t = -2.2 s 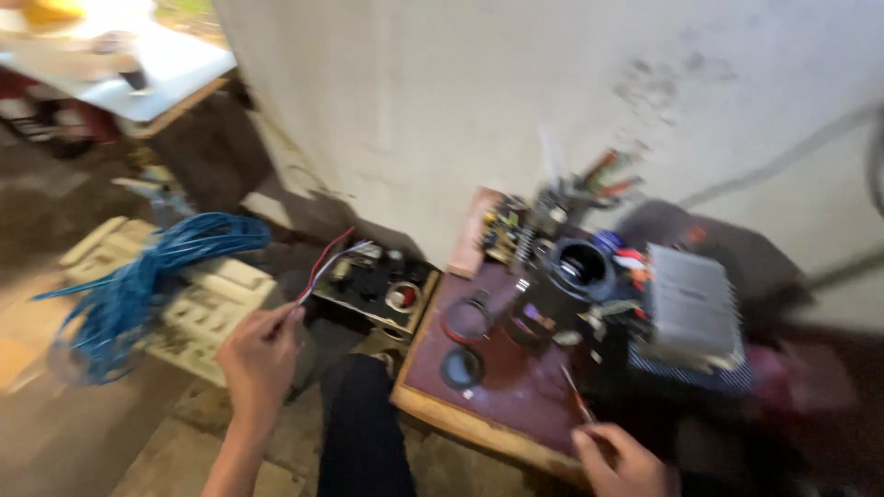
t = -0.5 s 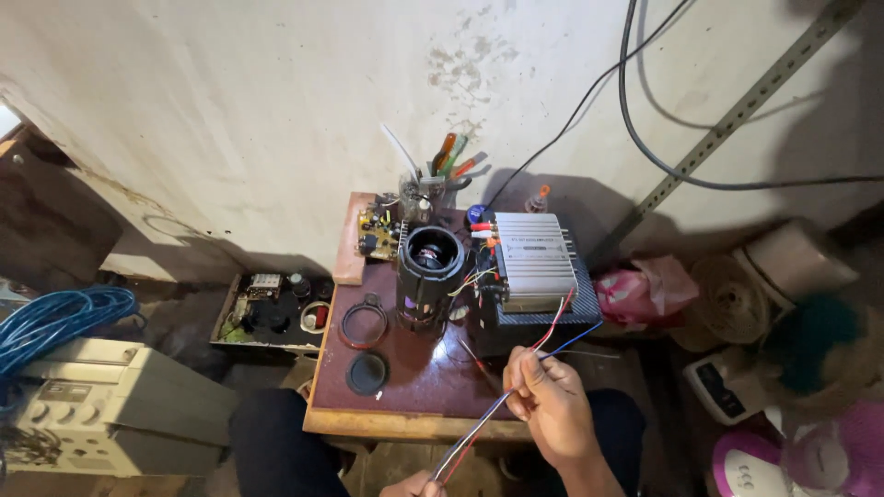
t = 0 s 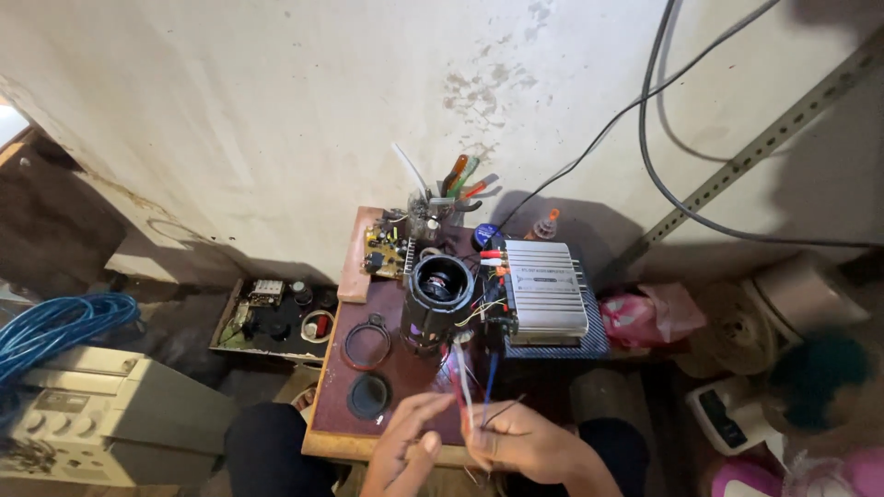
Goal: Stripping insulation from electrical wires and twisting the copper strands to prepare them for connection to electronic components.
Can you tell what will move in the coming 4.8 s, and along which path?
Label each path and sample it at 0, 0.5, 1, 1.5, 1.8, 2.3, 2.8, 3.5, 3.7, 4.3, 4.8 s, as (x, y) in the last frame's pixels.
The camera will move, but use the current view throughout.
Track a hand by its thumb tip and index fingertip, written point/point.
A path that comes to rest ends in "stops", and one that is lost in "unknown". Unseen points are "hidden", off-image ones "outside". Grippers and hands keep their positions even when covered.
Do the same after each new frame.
thin red wire: (457, 393) (437, 394) (444, 406) (446, 385) (449, 381) (455, 383) (455, 383) (456, 390) (453, 391) (455, 392) (463, 389)
white and blue wire pair: (470, 403) (451, 402) (453, 409) (446, 385) (449, 381) (455, 383) (455, 385) (456, 390) stops
left hand: (433, 437)/(452, 401) (452, 403)/(457, 418) (447, 390)/(458, 399) (414, 365)/(423, 402) (409, 365)/(424, 385) (420, 366)/(425, 401) (423, 369)/(427, 396) (407, 375)/(385, 342) (406, 378)/(362, 345) (404, 384)/(370, 347) (401, 384)/(374, 347)
right hand: (465, 434)/(489, 470) (453, 424)/(479, 450) (456, 415)/(480, 444) (476, 383)/(466, 406) (487, 385)/(471, 399) (497, 385)/(483, 400) (496, 387)/(482, 402) (498, 391)/(487, 406) stops

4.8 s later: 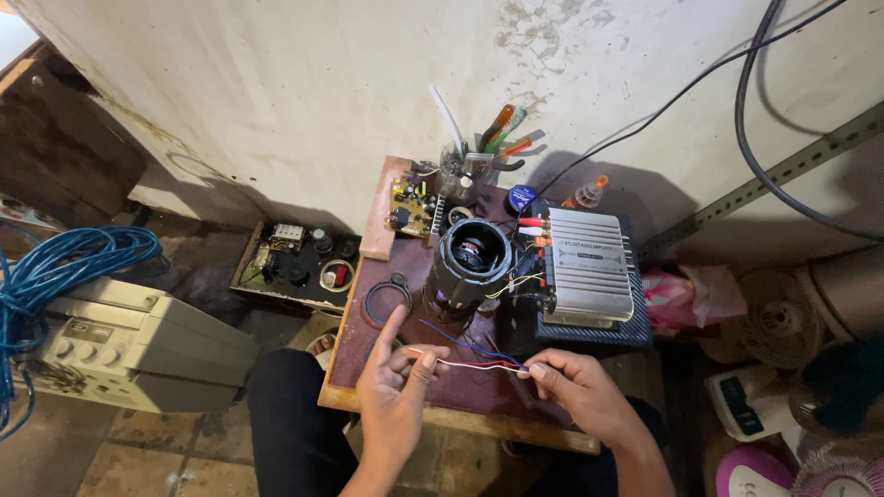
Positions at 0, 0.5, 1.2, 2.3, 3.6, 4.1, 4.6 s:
thin red wire: (490, 363) (495, 361) (501, 363) (447, 378) (414, 418) (440, 395) (499, 353)
white and blue wire pair: (490, 364) (495, 364) (499, 365) (444, 382) (409, 423) (437, 400) (494, 362)
left hand: (427, 354)/(399, 311) (415, 353)/(391, 312) (417, 358)/(396, 319) outside unknown
right hand: (532, 367)/(519, 380) (536, 365)/(523, 378) (544, 365)/(530, 376) (478, 370)/(479, 386) (438, 416)/(440, 419) (467, 395)/(468, 405) (529, 371)/(517, 379)

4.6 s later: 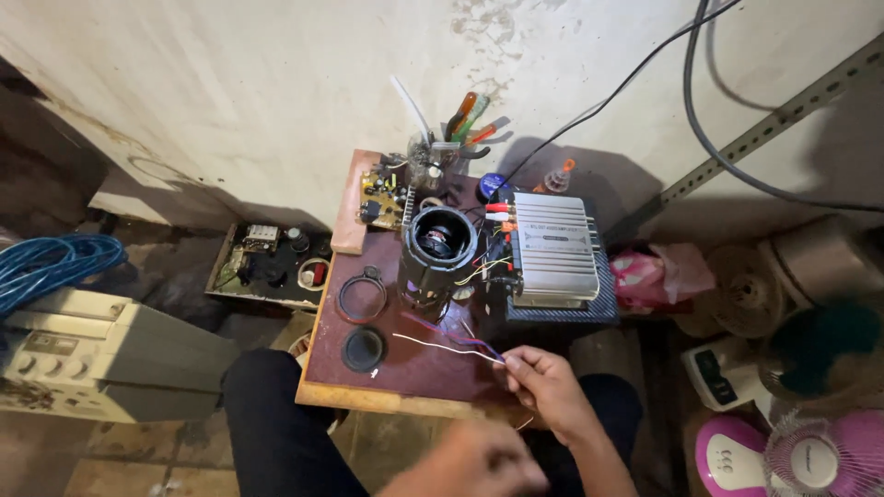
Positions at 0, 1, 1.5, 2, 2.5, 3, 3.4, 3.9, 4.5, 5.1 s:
thin red wire: (477, 342) (449, 349) (453, 348) (461, 344) (466, 343) (459, 341) (460, 340) (463, 347) (526, 354) (620, 316)
white and blue wire pair: (472, 352) (449, 355) (454, 353) (457, 356) (462, 360) (453, 361) (452, 360) (427, 363) (331, 353) (369, 348)
left hand: (539, 481)/(527, 480) (419, 347)/(432, 346) (421, 343)/(433, 356) (418, 337)/(429, 344) (419, 337)/(431, 344) (403, 332)/(416, 339) (400, 331)/(414, 334) (360, 334)/(375, 337) (242, 336)/(257, 334) (249, 337)/(262, 344)
right hand: (507, 359)/(496, 368) (487, 353)/(473, 359) (489, 350)/(478, 352) (493, 349)/(481, 350) (499, 345)/(488, 349) (504, 345)/(492, 348) (502, 342)/(491, 347) (521, 349)/(509, 351) (554, 339)/(541, 343) (597, 326)/(602, 326)

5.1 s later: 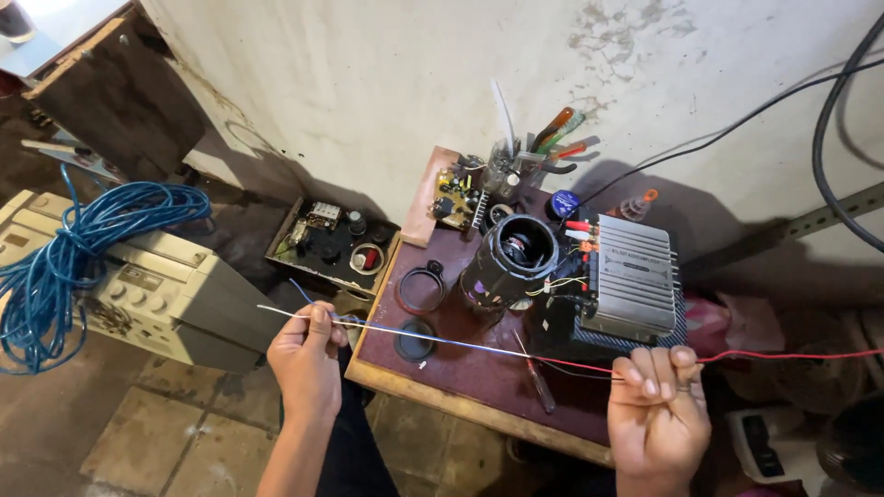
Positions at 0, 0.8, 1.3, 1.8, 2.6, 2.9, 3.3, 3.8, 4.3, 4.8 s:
thin red wire: (704, 359) (435, 375) (425, 353) (441, 414) (484, 397) (484, 403) (478, 409) (484, 410) (487, 408) (487, 417)
white and blue wire pair: (435, 340) (403, 394) (403, 368) (473, 428) (490, 400) (488, 405) (484, 411) (488, 412) (496, 411) (491, 419)
left hand: (320, 307)/(331, 316) (376, 326)/(383, 339) (300, 330)/(314, 333) unknown
right hand: (676, 364)/(682, 365) (444, 416)/(451, 423) (506, 368)/(494, 361) (490, 397)/(482, 400) (497, 396)/(495, 410) (497, 403)/(491, 410) (511, 415)/(493, 402) (506, 413)/(500, 406) (502, 409)/(503, 421) (508, 424)/(502, 419)

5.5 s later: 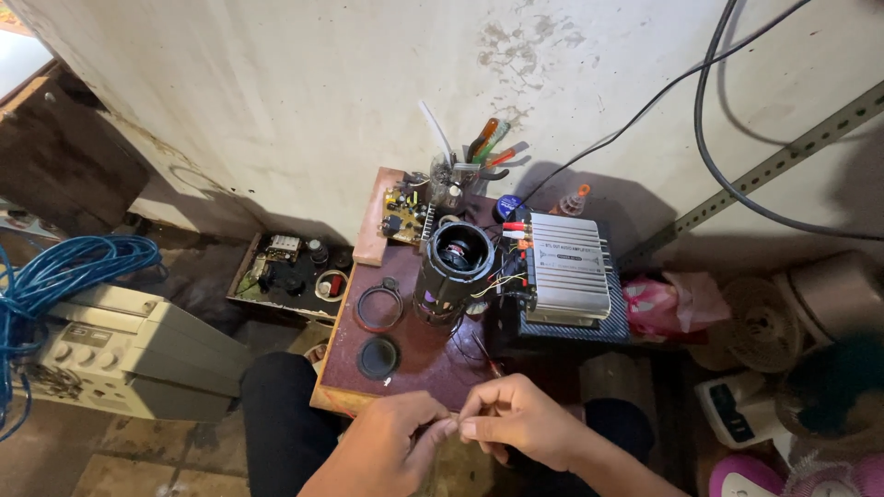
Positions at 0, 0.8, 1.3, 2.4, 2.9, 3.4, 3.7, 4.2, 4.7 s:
thin red wire: (453, 420) (447, 417) (384, 416) (383, 415) (347, 411) (348, 416) (349, 413) (353, 414) (412, 413)
white and blue wire pair: (457, 421) (452, 417) (450, 413) (446, 414) (444, 413) (441, 421) (446, 414) (450, 416) (454, 396)
left hand: (449, 425)/(448, 435) (445, 416)/(444, 433) (442, 414)/(437, 425) (437, 413)/(434, 432) (438, 407)/(432, 426) (439, 410)/(437, 436) (441, 408)/(433, 433) (444, 410)/(443, 433) (447, 392)/(453, 409)
right hand: (459, 428)/(465, 436) (458, 408)/(465, 426) (454, 408)/(462, 419) (451, 408)/(457, 421) (452, 409)/(454, 420) (453, 422)/(452, 415) (453, 412)/(456, 421) (457, 412)/(459, 424) (494, 368)/(477, 384)

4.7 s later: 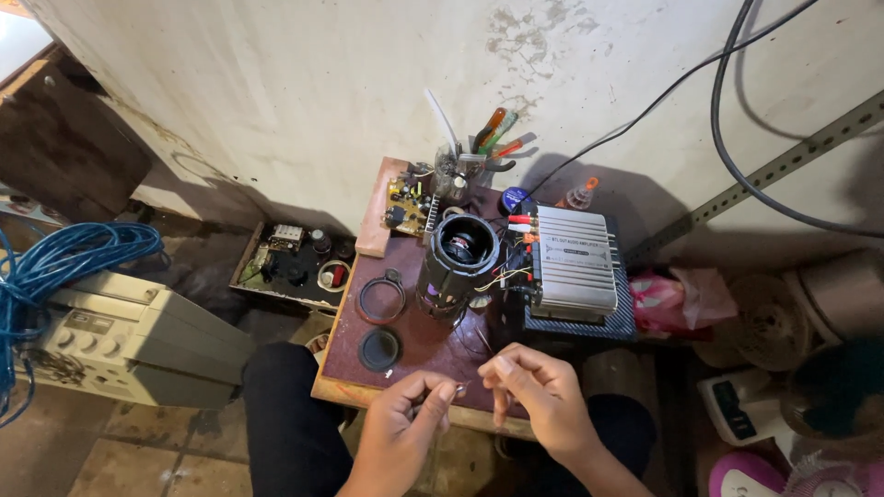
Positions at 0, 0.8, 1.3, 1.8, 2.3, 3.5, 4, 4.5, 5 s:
thin red wire: (414, 407) hidden hidden hidden hidden (382, 362) (398, 341) (421, 361) (428, 340)
white and blue wire pair: (457, 391) (452, 393) (490, 384) (487, 373) (477, 407) (433, 336) (449, 365) (458, 405) (446, 393)
left hand: (449, 386)/(456, 403) (431, 362)/(443, 370) (406, 368)/(415, 369) (402, 367)/(406, 366) (467, 379)/(470, 375) (378, 355)/(390, 356) (391, 346)/(404, 355) (428, 359)/(435, 378) (367, 369)/(365, 399)
right hand: (498, 363)/(480, 379) (473, 385)/(480, 396) (583, 371)/(581, 377) (582, 366)/(580, 365) (480, 416)/(481, 383) (437, 349)/(439, 337) (445, 365)/(437, 354) (432, 367)/(428, 355) (491, 303)/(483, 309)

